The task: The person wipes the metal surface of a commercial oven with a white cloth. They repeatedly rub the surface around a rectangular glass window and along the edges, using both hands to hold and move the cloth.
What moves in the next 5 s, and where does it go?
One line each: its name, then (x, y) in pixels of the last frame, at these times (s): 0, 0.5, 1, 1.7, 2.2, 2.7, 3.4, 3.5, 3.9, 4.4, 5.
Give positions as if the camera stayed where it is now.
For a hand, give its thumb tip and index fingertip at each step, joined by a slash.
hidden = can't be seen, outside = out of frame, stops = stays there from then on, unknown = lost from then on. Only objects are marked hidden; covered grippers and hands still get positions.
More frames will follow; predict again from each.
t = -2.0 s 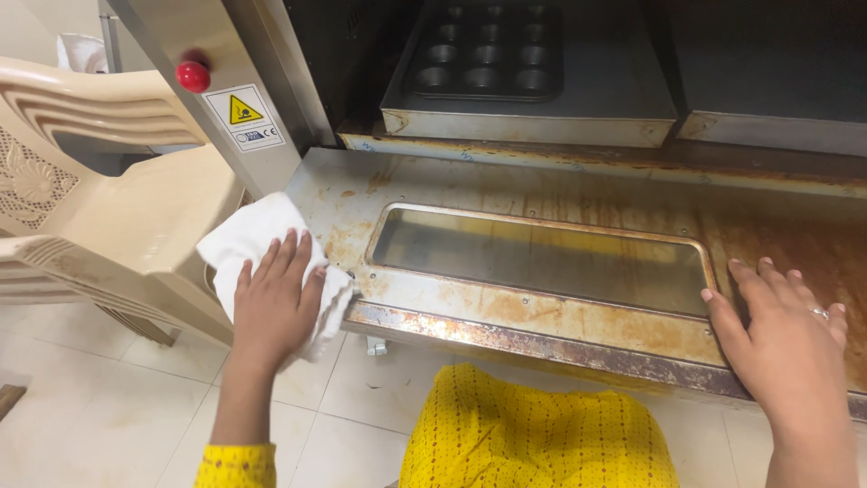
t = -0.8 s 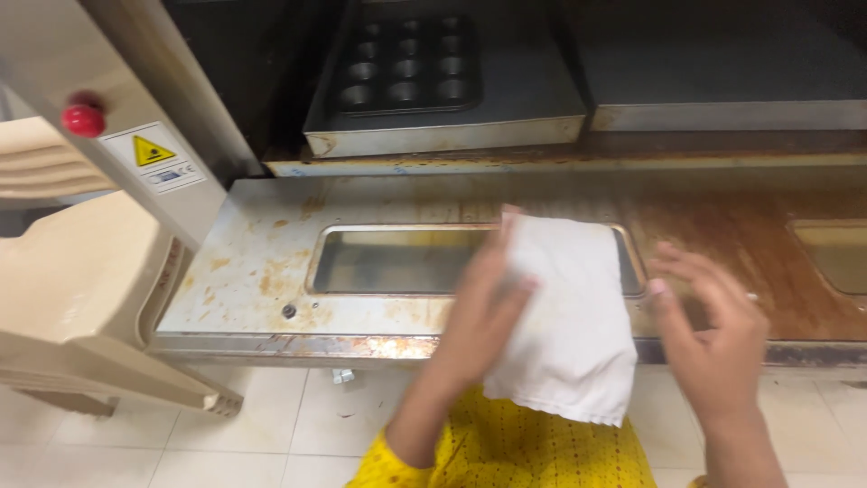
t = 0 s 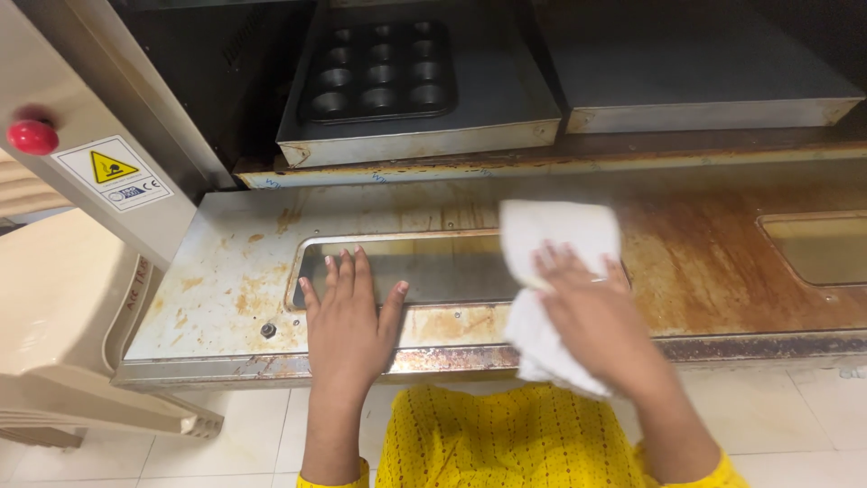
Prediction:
white cloth: (564, 291) (671, 267) (597, 289) (583, 292) (522, 239) (470, 303) (692, 297) (690, 303) (592, 314) (789, 230) (595, 289)
left hand: (400, 285)/(354, 251) (397, 287)/(353, 252) (397, 287)/(353, 252) (401, 286)/(358, 252) (398, 287)/(356, 256) (396, 286)/(358, 254) (403, 289)/(365, 254) (404, 292)/(369, 255) (454, 284)/(413, 236) (461, 287)/(418, 249) (468, 288)/(424, 247)
right hand: (546, 292)/(538, 252) (712, 247)/(673, 220) (700, 257)/(687, 230) (605, 304)/(658, 287) (558, 302)/(564, 271) (444, 359)/(430, 290) (662, 314)/(677, 264) (675, 310)/(694, 261) (556, 331)/(549, 272) (748, 222)/(758, 185) (563, 297)/(569, 246)

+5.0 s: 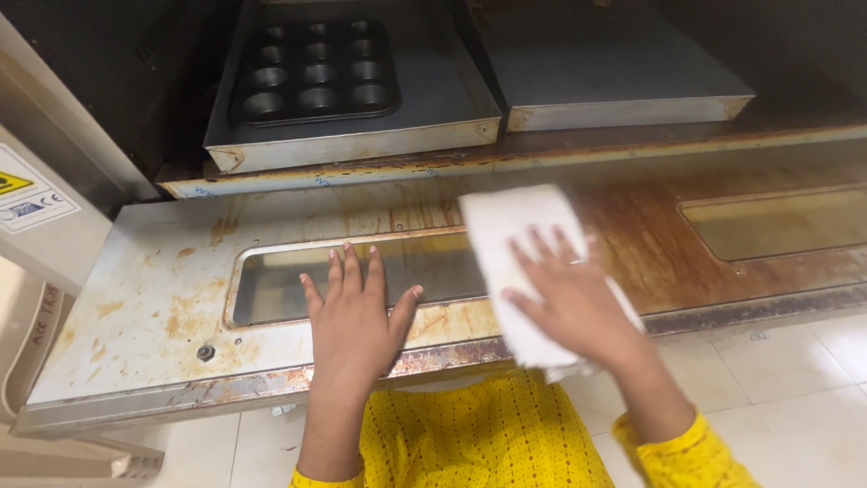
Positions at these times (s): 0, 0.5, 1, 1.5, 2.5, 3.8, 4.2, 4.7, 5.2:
white cloth: (539, 279) (633, 272) (730, 254) (733, 216) (602, 265) (775, 252) (673, 276) (725, 210) (773, 221)
left hand: (416, 288)/(369, 249) (412, 287)/(367, 249) (430, 274)/(379, 223) (563, 290)/(511, 239) (562, 291)/(512, 239) (558, 291)/(510, 240) (558, 290)/(510, 240) (562, 292)/(513, 240) (695, 269)/(640, 213)
right hand: (510, 290)/(513, 239) (619, 286)/(618, 239) (687, 252)/(709, 219) (707, 218)/(705, 182) (581, 285)/(564, 234) (753, 251)/(750, 218) (649, 295)/(648, 241) (701, 217)/(693, 176) (757, 237)/(740, 191)

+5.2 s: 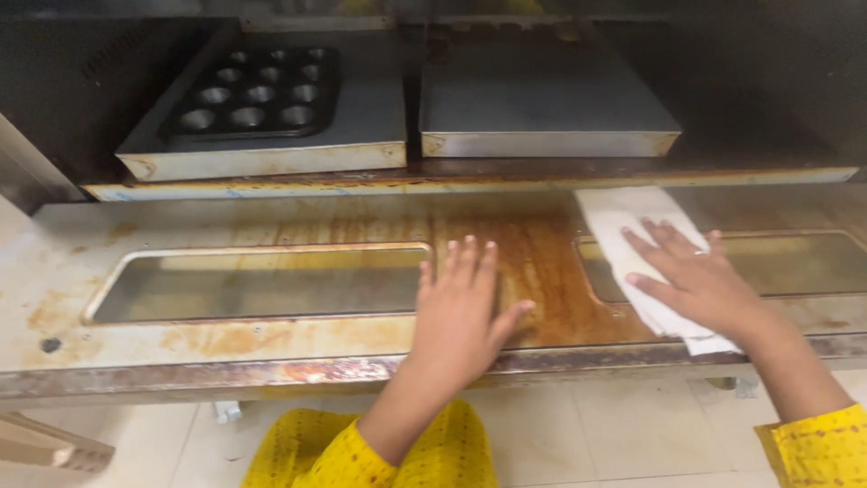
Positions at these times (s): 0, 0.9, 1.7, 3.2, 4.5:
white cloth: (653, 264) (830, 265) (373, 315) (346, 283) (452, 282)
left hand: (528, 302)/(485, 242) (617, 345)/(579, 276) (240, 297)/(188, 256) (215, 299)/(188, 257) (214, 296)/(190, 255)
right hand: (634, 279)/(627, 231) (773, 257)/(814, 236) (325, 341)/(350, 278) (316, 293)/(333, 253) (428, 286)/(445, 248)

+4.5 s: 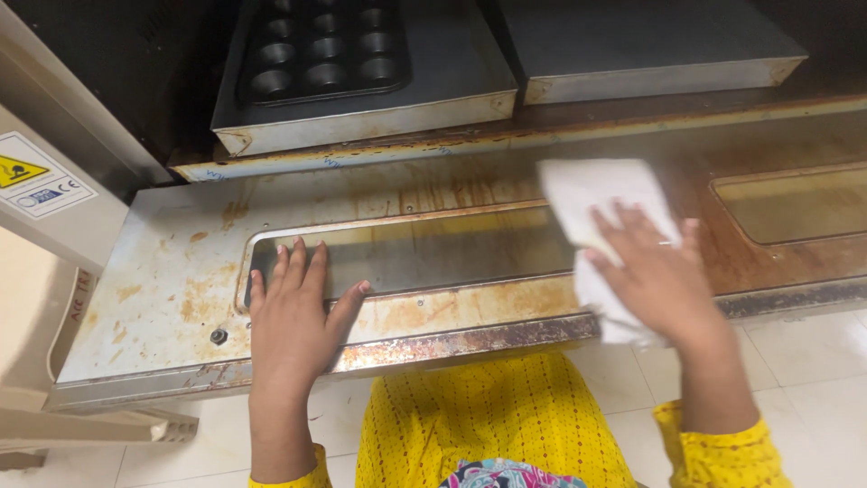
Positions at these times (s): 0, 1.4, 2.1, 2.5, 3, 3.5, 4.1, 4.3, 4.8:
white cloth: (616, 244) (449, 276) (341, 258) (452, 278) (235, 246) (140, 348) (230, 299) (201, 277) (198, 348)
left hand: (362, 286)/(318, 244) (523, 302)/(479, 235) (409, 262)/(365, 207) (514, 312)/(494, 239) (298, 237)/(258, 195) (187, 352)/(173, 306) (275, 282)/(261, 243) (246, 259)/(231, 225) (249, 345)/(228, 297)
right hand: (593, 251)/(595, 207) (573, 257)/(602, 211) (570, 257)/(596, 214) (572, 259)/(596, 216) stops

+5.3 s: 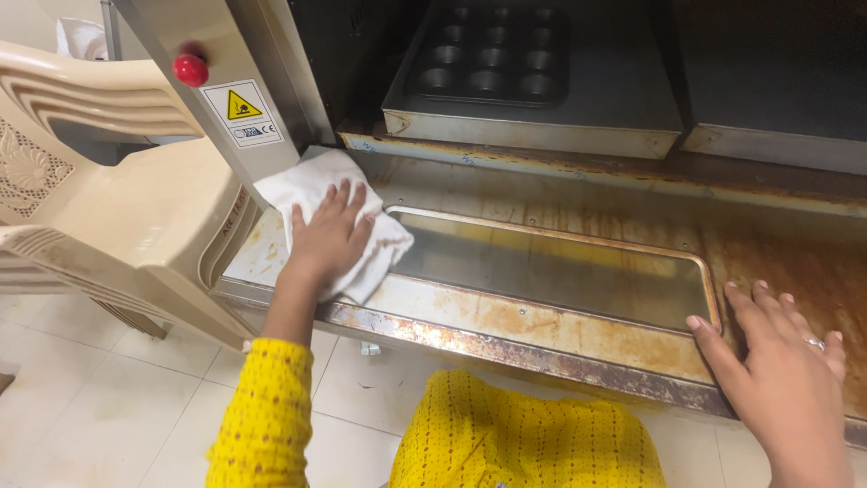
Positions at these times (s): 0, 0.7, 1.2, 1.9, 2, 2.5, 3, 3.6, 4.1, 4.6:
white cloth: (333, 224) (303, 263) (403, 213) (377, 269) (370, 258) (367, 269) (308, 295) (396, 211) (506, 246) (308, 212)
left hand: (368, 217)/(359, 182) (337, 264)/(332, 225) (460, 221)/(433, 173) (423, 274)/(398, 226) (414, 258)/(387, 213) (411, 277)/(380, 227) (342, 310)/(302, 263) (434, 219)/(420, 171) (531, 253)/(533, 211) (324, 207)/(313, 176)

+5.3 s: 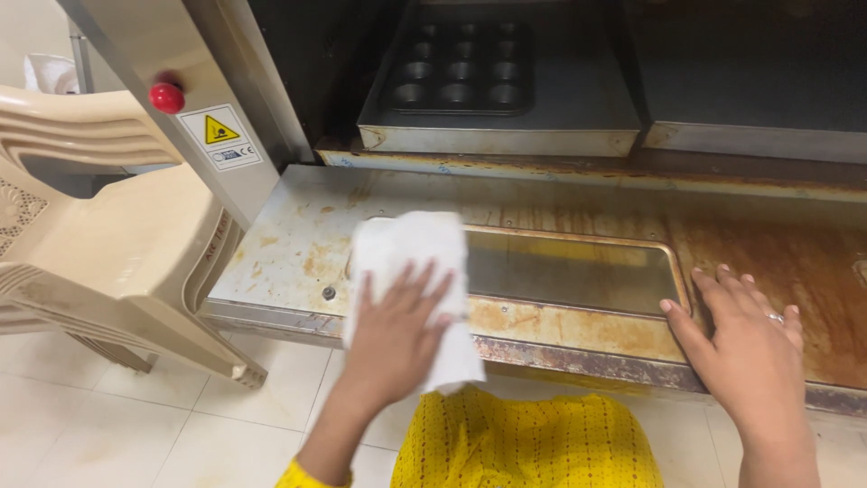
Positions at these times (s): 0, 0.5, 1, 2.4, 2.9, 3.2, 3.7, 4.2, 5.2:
white cloth: (412, 298) (542, 314) (386, 282) (620, 317) (524, 283) (745, 281) (785, 301) (610, 305) (784, 308)
left hand: (446, 317)/(449, 271) (577, 338)/(580, 288) (428, 285)/(402, 241) (627, 298)/(601, 236) (470, 260)/(428, 222) (479, 267)/(438, 232) (482, 269)/(441, 231) (473, 265)/(444, 231) (654, 294)/(624, 239)
right hand: (669, 307)/(701, 272) (672, 309)/(704, 274) (669, 307)/(703, 275) (667, 310)/(681, 270) (504, 314)/(503, 260) (707, 277)/(722, 233) (726, 292)/(778, 254) (583, 334)/(589, 276) (774, 351)/(759, 287)

